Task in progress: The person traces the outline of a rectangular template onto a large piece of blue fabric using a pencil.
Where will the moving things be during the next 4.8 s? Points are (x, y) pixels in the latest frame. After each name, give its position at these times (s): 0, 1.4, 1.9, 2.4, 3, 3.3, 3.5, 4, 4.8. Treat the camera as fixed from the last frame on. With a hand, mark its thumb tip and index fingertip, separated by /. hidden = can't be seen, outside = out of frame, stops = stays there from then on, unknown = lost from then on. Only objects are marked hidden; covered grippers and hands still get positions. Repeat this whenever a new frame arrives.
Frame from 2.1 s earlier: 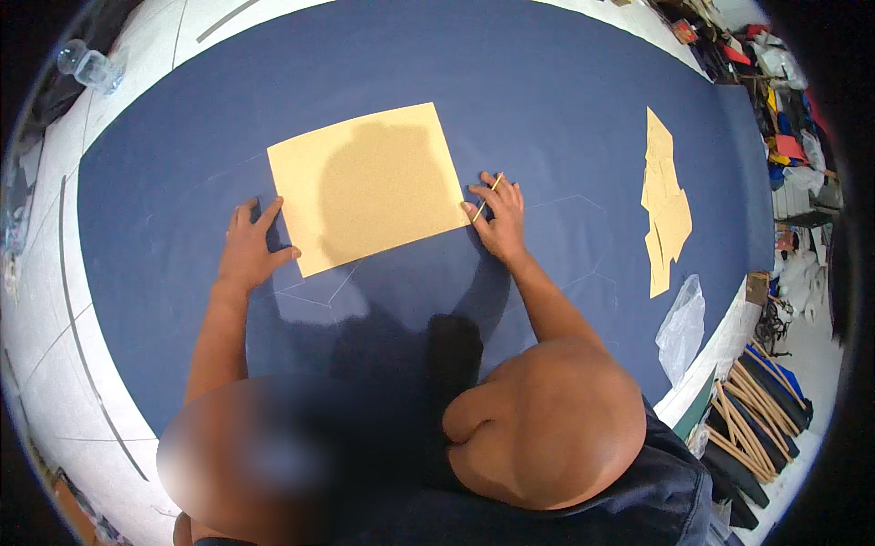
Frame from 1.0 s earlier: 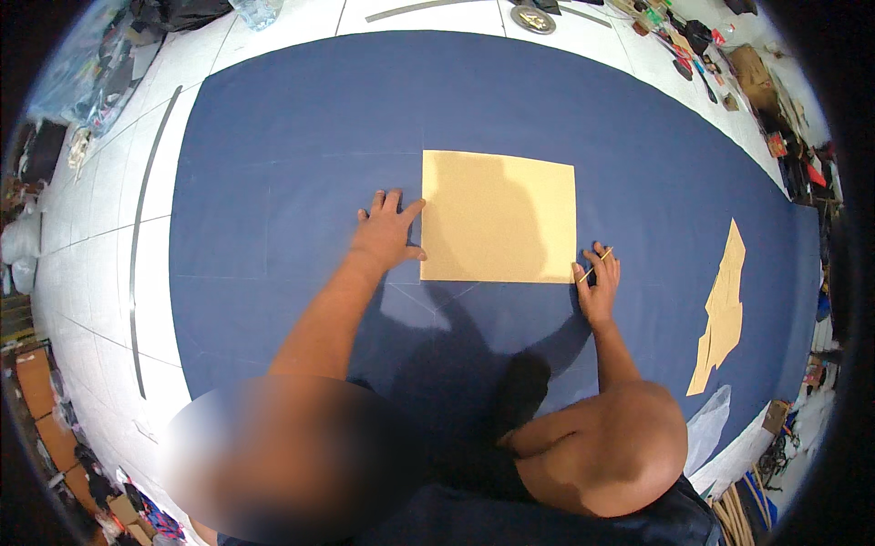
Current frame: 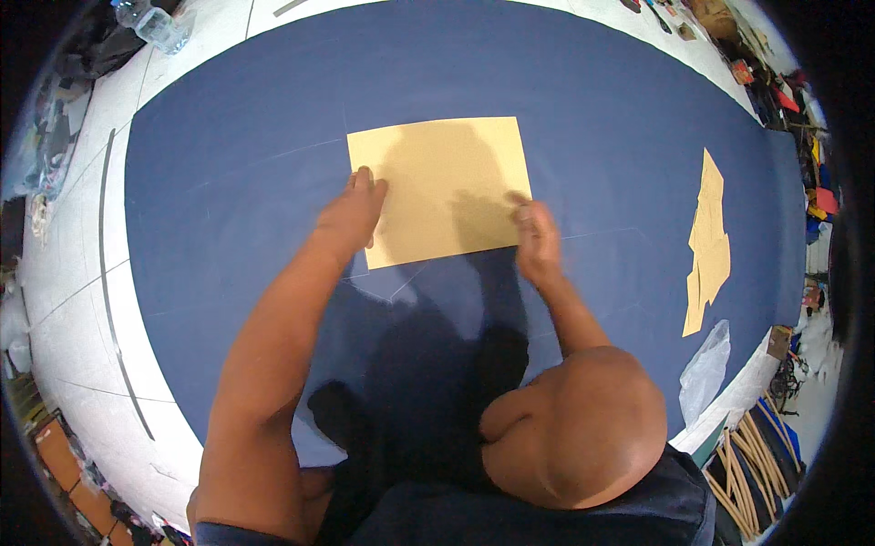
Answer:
thin yellow pencil: (528, 218) (492, 251) (518, 228) (525, 232) (554, 223) (557, 223) (558, 222) (484, 130) (365, 134)
left hand: (362, 239)/(383, 188) (371, 255)/(396, 190) (376, 251)/(397, 187) (375, 245)/(396, 189) (374, 250)/(398, 187) (371, 254)/(395, 188) (368, 254)/(391, 187) (404, 230)/(396, 167) (410, 237)/(402, 171)
right hand: (511, 218)/(504, 206) (486, 250)/(486, 245) (513, 225)/(511, 219) (517, 228)/(513, 219) (541, 226)/(545, 213) (535, 229)/(545, 212) (539, 224)/(548, 209) (466, 129)/(458, 126) (359, 132)/(356, 132)

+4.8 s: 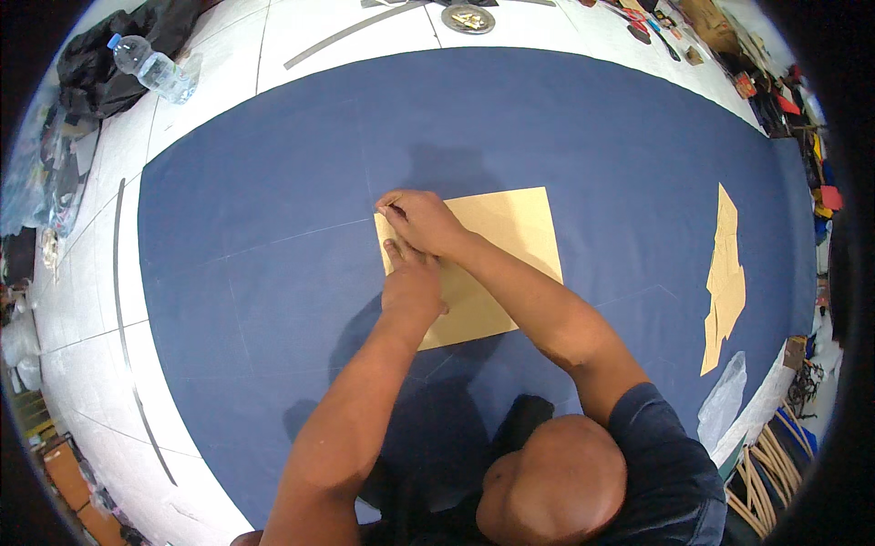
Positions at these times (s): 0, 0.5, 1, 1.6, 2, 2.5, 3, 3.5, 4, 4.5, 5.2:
rectangular tan paper template: (473, 269) (468, 266) (469, 264) (470, 263) (467, 263) (467, 264) (470, 264) (469, 263) (439, 157) (446, 143) (445, 150)
thin yellow pencil: (391, 207) (535, 188) (553, 185) (548, 189) (543, 189) (557, 267) (568, 321) (577, 321) (590, 278) (554, 178) (570, 181)
left hand: (440, 312)/(429, 244) (437, 312)/(444, 234) (432, 313)/(441, 235) (427, 310)/(440, 233) (427, 312)/(437, 234) (425, 310)/(438, 232) (425, 310)/(438, 231) (425, 305)/(431, 244) (431, 221)/(414, 190) (441, 204)/(428, 175) (456, 204)/(439, 174)
right hand: (385, 206)/(381, 204) (528, 187)/(526, 183) (545, 185)/(542, 184) (545, 186)/(545, 181) (544, 190)/(542, 186) (556, 268)/(556, 260) (562, 323)/(564, 314) (571, 318)/(570, 310) (566, 275)/(578, 271) (531, 183)/(546, 176) (542, 189)/(560, 186)

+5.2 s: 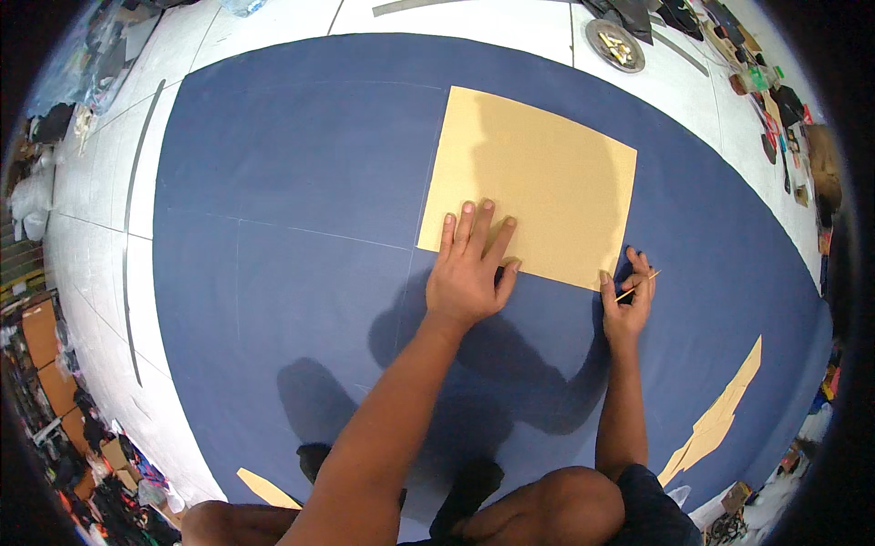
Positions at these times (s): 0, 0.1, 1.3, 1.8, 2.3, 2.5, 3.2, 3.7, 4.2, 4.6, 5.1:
thin yellow pencil: (637, 285) (637, 285) (636, 289) (636, 284) (633, 282) (633, 282) (640, 287) (643, 286) (645, 285) (547, 106) (473, 76)
left hand: (514, 261)/(511, 220) (515, 262)/(512, 220) (512, 263)/(508, 218) (499, 257)/(493, 215) (494, 255)/(488, 212) (495, 256)/(489, 213) (510, 261)/(504, 219) stops
right hand: (607, 275)/(626, 285) (607, 275)/(626, 285) (603, 279)/(623, 291) (601, 271)/(622, 284) (599, 270)/(621, 282) (598, 270)/(621, 281) (607, 276)/(626, 287) (612, 274)/(631, 287) (620, 271)/(636, 281) (532, 95)/(511, 102) (459, 79)/(462, 77)

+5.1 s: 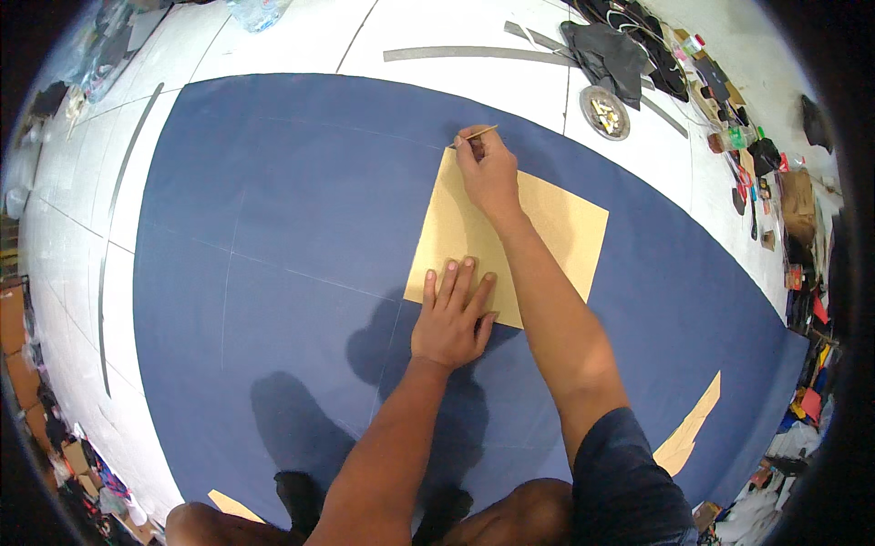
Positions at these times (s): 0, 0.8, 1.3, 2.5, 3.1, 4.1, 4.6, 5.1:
rectangular tan paper template: (506, 246) (509, 247) (513, 249) (508, 245) (503, 236) (603, 399) (597, 397) (596, 396)
thin yellow pencil: (473, 136) (464, 143) (613, 206) (584, 299) (507, 377) (579, 434) (566, 440) (558, 437)
left hand: (490, 315)/(490, 274) (487, 314)/(485, 274) (482, 313)/(479, 274) (473, 306)/(471, 267) (461, 291)/(460, 255) (431, 416)/(440, 401) (507, 423)/(523, 385) (497, 425)/(508, 379)
right hand: (460, 139)/(462, 136) (459, 144)/(464, 141) (600, 202)/(602, 204) (580, 301)/(583, 300) (496, 380)/(500, 364) (567, 429)/(578, 423) (550, 437)/(564, 430) (546, 437)/(558, 429)

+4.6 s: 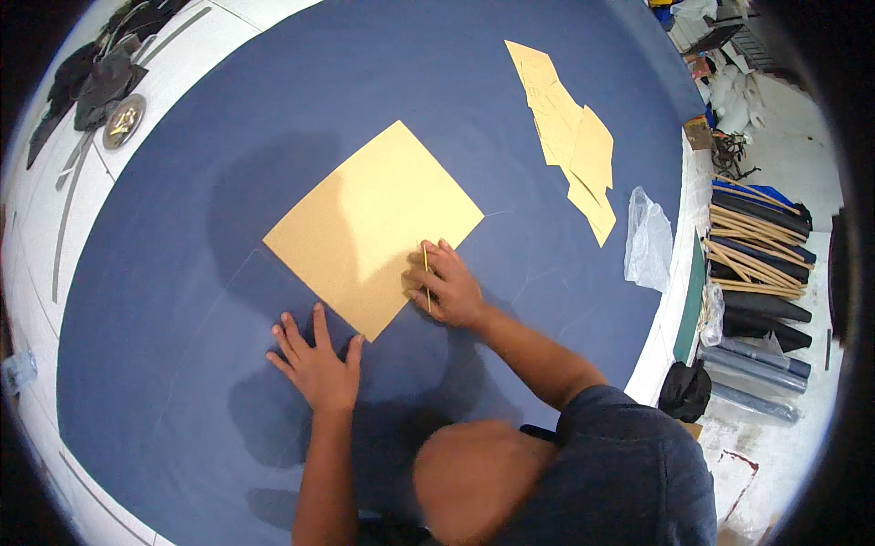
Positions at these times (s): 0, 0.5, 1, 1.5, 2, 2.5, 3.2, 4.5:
thin yellow pencil: (427, 278) (419, 284) (429, 269) (531, 243) (505, 235) (464, 205) (471, 198) (481, 181)
left hand: (355, 339)/(314, 308) (354, 349)/(307, 317) (357, 335)/(316, 300) (361, 316)/(322, 294) (353, 332)/(311, 302) (351, 304)/(294, 269) (348, 321)/(293, 268) (342, 328)/(288, 270)
right hand: (410, 295)/(410, 276) (408, 300)/(405, 283) (413, 281)/(409, 263) (517, 252)/(519, 237) (490, 235)/(492, 224) (450, 220)/(446, 199) (456, 209)/(454, 190) (463, 193)/(465, 174)

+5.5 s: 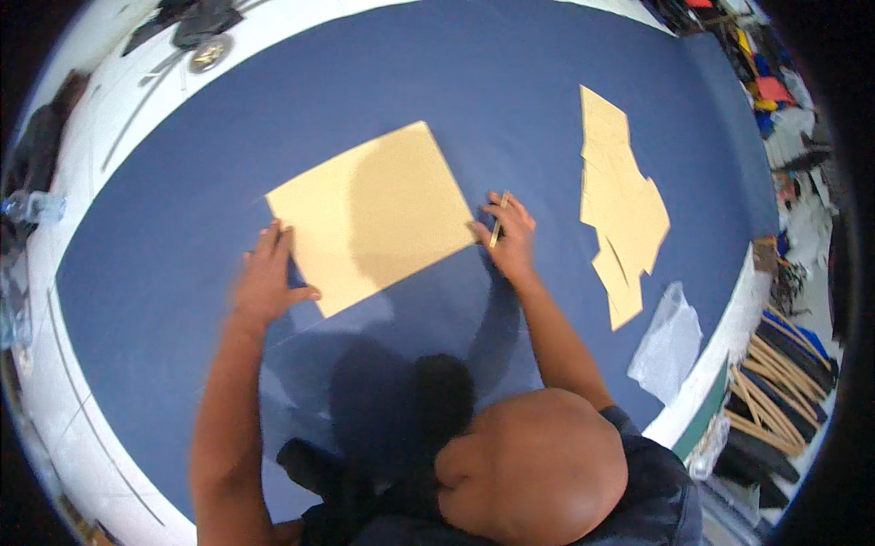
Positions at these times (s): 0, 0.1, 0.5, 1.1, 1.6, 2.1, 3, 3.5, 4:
thin yellow pencil: (499, 220) (500, 220) (505, 219) (507, 219) (509, 220) (335, 152) (316, 171) (444, 120) (446, 121)
left hand: (314, 299)/(288, 227) (315, 299)/(289, 227) (321, 298)/(293, 227) (318, 297)/(301, 217) (356, 266)/(326, 202) (359, 268)/(331, 198) (360, 269)/(336, 208) (357, 271)/(345, 192) (357, 273)/(345, 192)
right hand: (474, 228)/(487, 209) (475, 227)/(488, 209) (481, 228)/(493, 208) (478, 227)/(491, 208) (484, 226)/(496, 207) (333, 160)/(329, 152) (311, 174)/(313, 167) (434, 121)/(436, 122) (437, 121)/(441, 121)

